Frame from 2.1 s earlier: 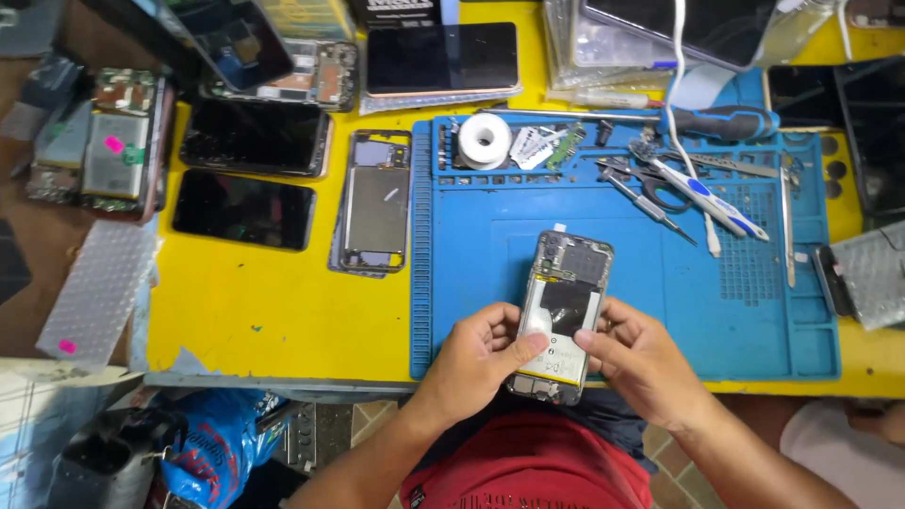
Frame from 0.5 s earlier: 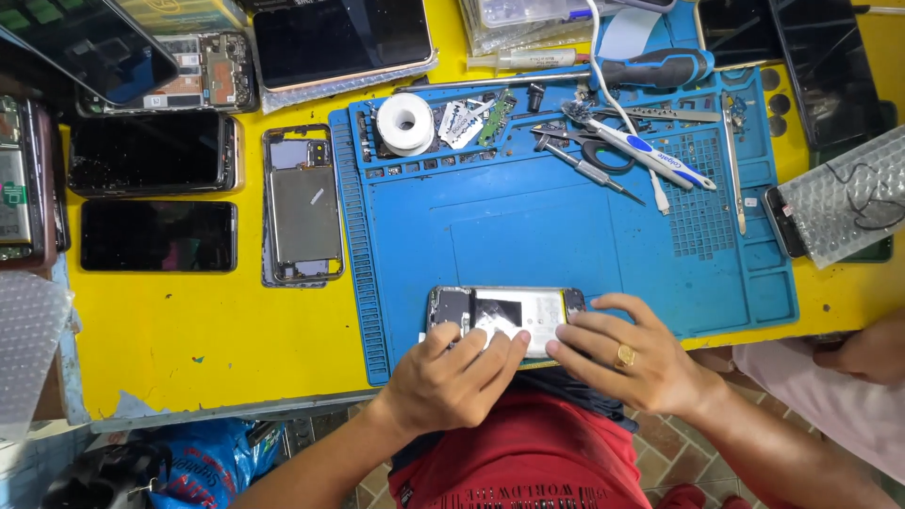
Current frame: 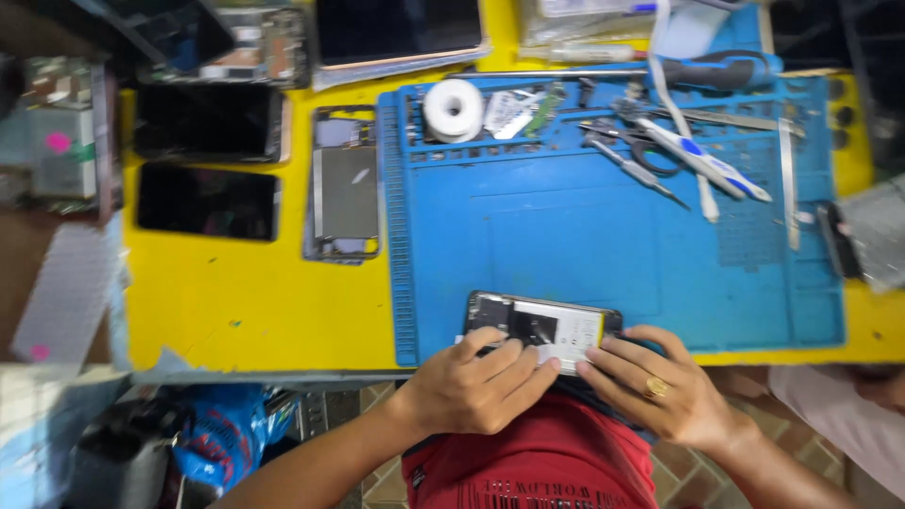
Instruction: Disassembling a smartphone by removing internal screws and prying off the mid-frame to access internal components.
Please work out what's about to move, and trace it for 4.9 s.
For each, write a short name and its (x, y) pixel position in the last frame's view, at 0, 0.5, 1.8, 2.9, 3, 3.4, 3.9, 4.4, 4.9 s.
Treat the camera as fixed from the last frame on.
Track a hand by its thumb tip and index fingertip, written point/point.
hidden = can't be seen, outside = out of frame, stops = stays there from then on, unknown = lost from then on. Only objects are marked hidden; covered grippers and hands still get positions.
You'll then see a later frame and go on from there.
phone mid-frame with silver plate: (345, 182) (345, 182) (376, 176) (548, 251) (549, 254) (559, 258) (554, 261) (551, 259) (546, 264)
left hand: (541, 372)/(551, 364) (323, 156)/(328, 141) (324, 93)/(326, 80) (509, 212)/(492, 229) (511, 217)/(504, 237) (509, 197)/(509, 203) (495, 206)/(493, 208) (497, 208)/(490, 212) (500, 202)/(503, 213)
right hand: (599, 381)/(583, 367) (576, 412)/(572, 375) (557, 242)/(538, 200) (563, 218)/(534, 212) (565, 221)/(536, 215) (570, 218)/(543, 216) (562, 221)/(536, 219) stops

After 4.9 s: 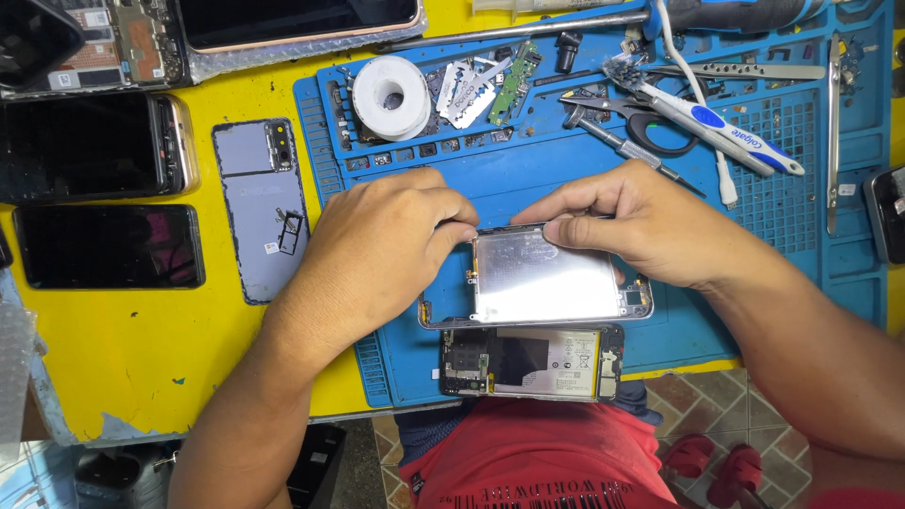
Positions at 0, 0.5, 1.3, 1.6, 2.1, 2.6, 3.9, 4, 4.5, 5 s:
phone mid-frame with silver plate: (534, 276) (537, 278) (535, 278) (536, 276) (537, 277) (544, 279) (552, 270) (551, 270) (543, 275) (538, 279)
left hand: (469, 218)/(475, 226) (475, 232)/(471, 234) (464, 236)/(457, 241) (466, 234)/(462, 241) (476, 238)/(473, 228) (485, 225)/(479, 221) (422, 173)/(434, 169) stops
right hand: (547, 234)/(514, 225) (549, 236)/(513, 227) (550, 235)/(515, 226) (549, 235)/(513, 228) (552, 231)/(518, 222) (551, 231)/(520, 222) (575, 219)/(544, 213) (576, 219)/(545, 213) (568, 218)/(535, 211) (572, 215)/(536, 208)

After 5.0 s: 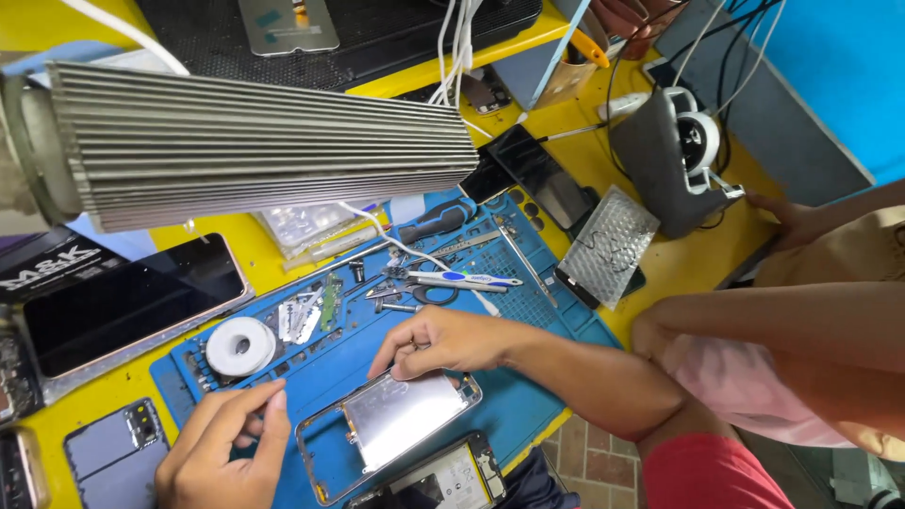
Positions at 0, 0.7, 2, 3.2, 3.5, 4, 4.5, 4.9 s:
phone mid-frame with silver plate: (390, 427) (400, 427) (395, 423) (375, 421) (376, 421) (371, 419) (348, 360) (338, 354)
left hand: (273, 392)/(284, 385) (266, 398)/(273, 387) (332, 425)/(339, 420) (344, 407)/(330, 392) (359, 424)/(340, 396) (381, 418)/(355, 393) (270, 406)/(232, 394) (315, 395)/(304, 371)
right hand: (391, 372)/(370, 378) (396, 377)/(376, 384) (399, 380)/(377, 386) (393, 387)/(367, 378) (389, 384)/(362, 353) (391, 400)/(363, 365) (392, 362)/(379, 307) (382, 380)/(371, 309)

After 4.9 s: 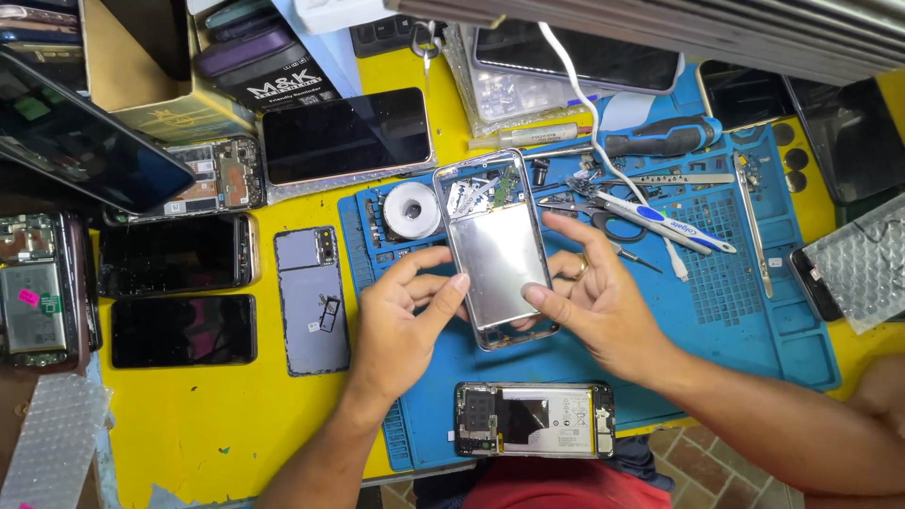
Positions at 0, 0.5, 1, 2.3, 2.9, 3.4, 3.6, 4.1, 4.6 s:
opened smartphone with exposed battery: (534, 420) (534, 420) (534, 420) (533, 417) (532, 456) (576, 500) (579, 483) (659, 437) (673, 413)
phone mid-frame with silver plate: (495, 250) (480, 274) (478, 293) (471, 325) (481, 330) (481, 330) (481, 330) (481, 330) (471, 331)
left hand: (465, 282)/(459, 255) (435, 270)/(442, 247) (444, 285)/(453, 260) (449, 313)/(448, 289) (537, 489)/(545, 479) outside outside (525, 327)/(541, 314) (521, 268)/(521, 274)
right hand: (532, 295)/(543, 216) (571, 254)/(558, 200) (733, 477)/(686, 452) (606, 447)/(592, 473) (603, 502)/outside (617, 456)/(554, 471) (616, 457)/(548, 472) (730, 470)/(608, 416) (750, 433)/(636, 386)

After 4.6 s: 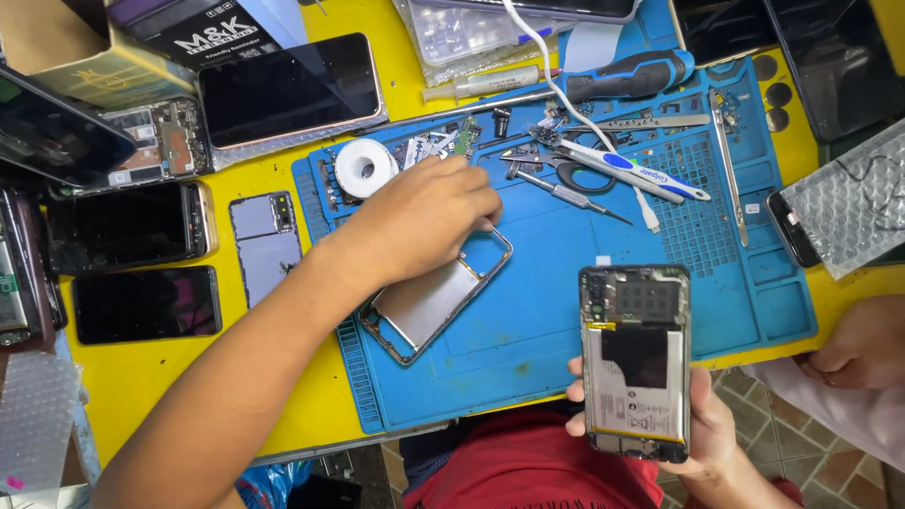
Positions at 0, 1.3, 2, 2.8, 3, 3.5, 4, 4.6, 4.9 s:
opened smartphone with exposed battery: (635, 362) (508, 324) (505, 333) (474, 366) (463, 368) (463, 385) (456, 390) (457, 396) (458, 402)
phone mid-frame with silver plate: (436, 290) (413, 363) (431, 361) (454, 378) (453, 382) (452, 393) (446, 396) (448, 400) (450, 405)
left hand: (483, 222)/(484, 228) (349, 352)/(379, 269) (375, 350)/(379, 270) (414, 394)/(406, 306) (418, 406)/(406, 309) (405, 436)/(397, 329) (399, 448)/(395, 337) (397, 458)/(395, 345) (395, 464)/(398, 353)
right hand: (706, 377)/(598, 336) (537, 345)/(506, 285) (532, 347)/(499, 296) (501, 394)/(465, 340) (503, 418)/(463, 362) (499, 441)/(456, 381) (495, 443)/(448, 389) (489, 448)/(436, 395) (483, 455)/(431, 404)

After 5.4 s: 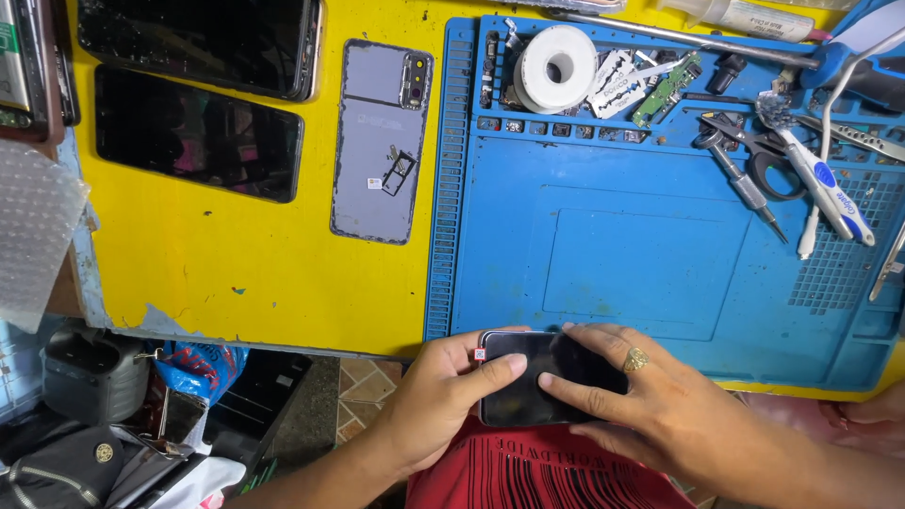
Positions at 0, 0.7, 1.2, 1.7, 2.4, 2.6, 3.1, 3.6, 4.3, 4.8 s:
opened smartphone with exposed battery: (559, 379) (560, 364) (571, 351) (582, 357) (593, 361) (594, 343) (633, 325) (640, 334) (652, 330) (663, 326)
phone mid-frame with silver plate: (559, 379) (560, 360) (572, 344) (582, 356) (593, 360) (594, 337) (634, 317) (642, 326) (653, 324) (665, 320)
left hand: (520, 360)/(538, 333) (525, 342)/(537, 320) (551, 367)/(559, 335) (568, 374)/(577, 343) (582, 378)/(602, 341) (603, 363)/(611, 311) (619, 351)/(635, 295) (620, 364)/(638, 319) (652, 360)/(653, 302) (668, 343)/(685, 302)
right hand: (579, 431)/(543, 381) (570, 410)/(551, 366) (593, 365)/(567, 340) (608, 373)/(590, 343) (614, 375)/(602, 354) (629, 354)/(622, 334) (674, 319)/(675, 294) (671, 327)/(672, 307) (668, 335)/(668, 316) (665, 333)/(669, 314)

